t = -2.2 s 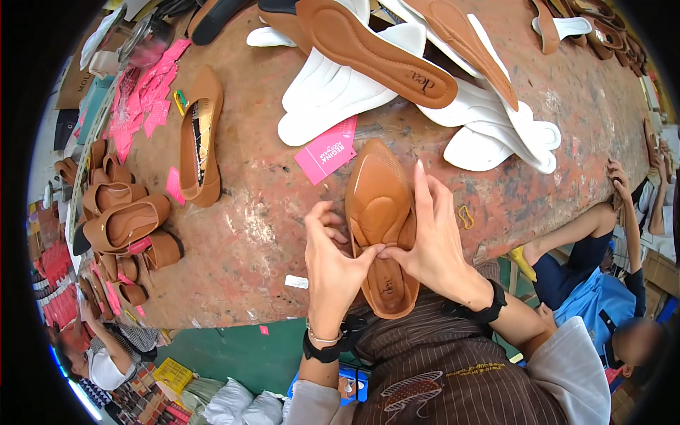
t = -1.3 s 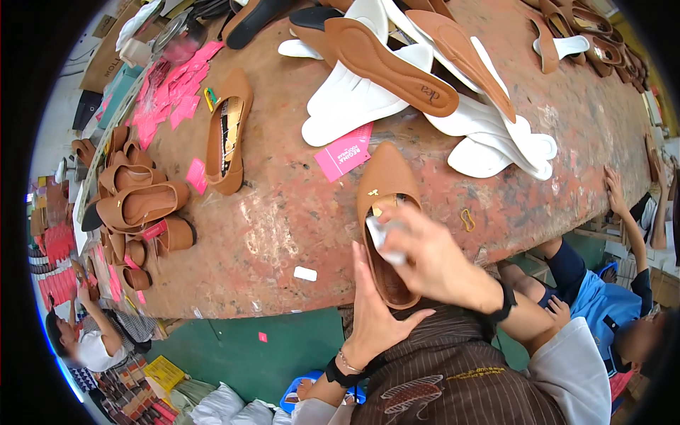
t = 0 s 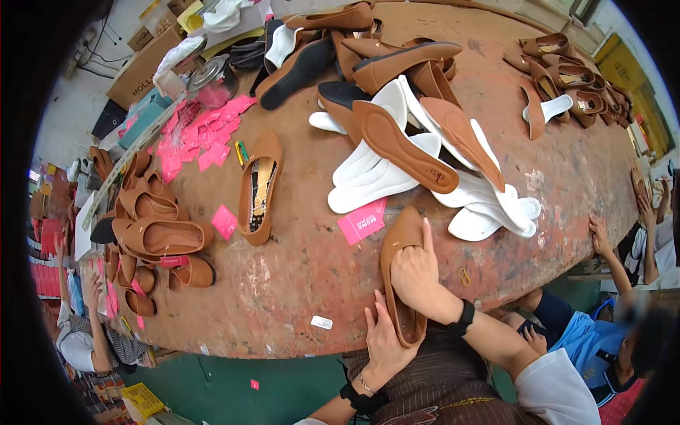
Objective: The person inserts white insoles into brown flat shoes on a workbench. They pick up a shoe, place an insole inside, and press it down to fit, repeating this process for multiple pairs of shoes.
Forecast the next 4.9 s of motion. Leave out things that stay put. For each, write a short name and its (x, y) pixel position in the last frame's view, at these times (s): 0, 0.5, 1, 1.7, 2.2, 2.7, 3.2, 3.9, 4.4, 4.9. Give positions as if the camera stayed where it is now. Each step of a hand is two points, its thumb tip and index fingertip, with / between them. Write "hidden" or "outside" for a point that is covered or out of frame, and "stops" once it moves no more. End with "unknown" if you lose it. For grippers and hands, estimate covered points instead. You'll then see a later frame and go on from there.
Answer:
brown pointed flat shoe: (404, 274) (134, 242) hidden hidden hidden hidden hidden hidden hidden hidden
brown and white insole: (406, 317) (140, 264) hidden hidden hidden hidden hidden hidden hidden hidden
brown pointed flat shoe: (259, 189) (259, 189) (268, 187) (293, 209) (286, 190) (367, 312) (364, 309) (372, 309) (373, 265) (379, 262)
brown and white insole: (404, 147) (385, 136) (452, 143) (553, 207) (579, 246) (479, 251) (370, 312) (370, 316) (382, 292) (382, 273)
brown and white insole: hidden hidden hidden (467, 159) (453, 221) stops
white pointed insole: hidden hidden (410, 134) (432, 179) (480, 141) stops
left hand: (419, 329)/(376, 299) (181, 300)/(141, 295) (287, 235)/(270, 224) (447, 168)/(440, 161) (330, 213)/(298, 201) (336, 346)/(335, 335) (362, 353)/(282, 338) (321, 336)/(319, 325) (415, 338)/(403, 322) (417, 342)/(408, 333)
right hand: (397, 276)/(401, 258) (402, 166)/(406, 143) (459, 171)/(461, 164) (564, 227)/(553, 203) (596, 250)/(595, 226) (503, 271)/(476, 224) (347, 345)/(332, 331) (364, 336)/(349, 320) (390, 289)/(388, 266) (386, 287)/(374, 260)

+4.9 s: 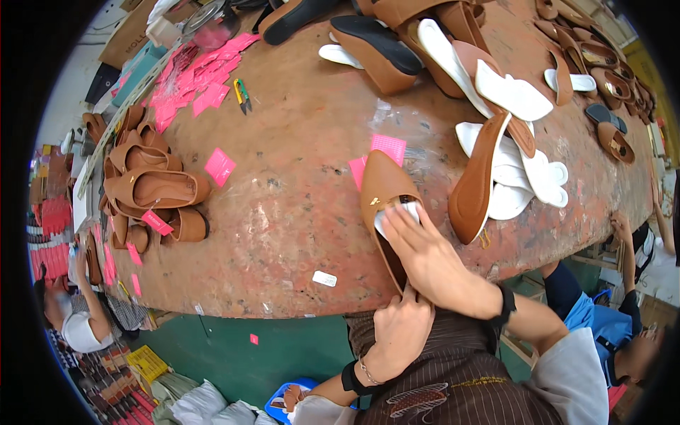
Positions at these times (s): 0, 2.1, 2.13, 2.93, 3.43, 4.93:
brown pointed flat shoe: (391, 212) (120, 183) stops
brown and white insole: (478, 176) (554, 225) (555, 221) (392, 264) (393, 261) (405, 243)
brown shoe with black sole: (376, 52) (376, 82) (386, 97) (386, 256) (386, 256) (401, 208)
left hand: (426, 306)/(418, 295) (377, 114)/(369, 124) (384, 160)/(373, 162) (371, 304)/(294, 280) (357, 297)/(336, 265) (424, 296)/(418, 286)
right hand: (399, 242)/(387, 210) (571, 190)/(536, 172) (572, 188)/(538, 169) (352, 300)/(341, 286) (349, 306)/(332, 294) (415, 244)/(405, 203)

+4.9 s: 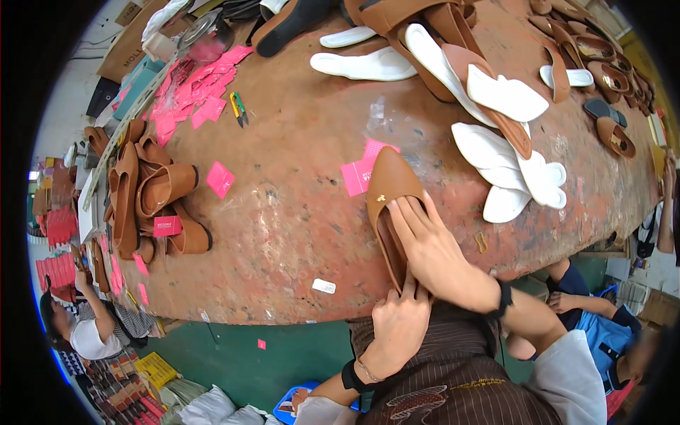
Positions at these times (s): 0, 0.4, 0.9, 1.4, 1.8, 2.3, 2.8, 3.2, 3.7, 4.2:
brown and white insole: (402, 250) (402, 245) (325, 245) hidden hidden hidden hidden hidden hidden hidden
brown shoe with black sole: (397, 215) (398, 215) (328, 231) (123, 195) stops
brown flat shoe with black sole: (292, 25) (292, 25) (292, 25) (292, 25) (293, 49) (368, 278) (373, 270) (373, 265) (381, 257) (396, 231)
brown and white insole: (364, 66) (364, 66) (364, 66) (342, 72) (485, 60) (431, 253) (386, 270) (386, 267) (376, 265) (407, 273)
left hand: (423, 301)/(416, 291) (429, 298)/(418, 297) (351, 322)/(332, 318) (259, 56)/(239, 44) (291, 89)/(282, 87) (356, 312)/(330, 296) (369, 314)/(287, 307) (363, 320)/(312, 284) (373, 308)/(347, 285) (414, 311)/(403, 291)
right hand: (411, 250)/(400, 211) (401, 232)/(397, 207) (373, 196)/(353, 187) (372, 84)/(358, 71) (498, 64)/(472, 39) (418, 284)/(405, 235) (353, 311)/(338, 298) (352, 316)/(334, 305) (382, 265)/(371, 243) (410, 289)/(407, 275)

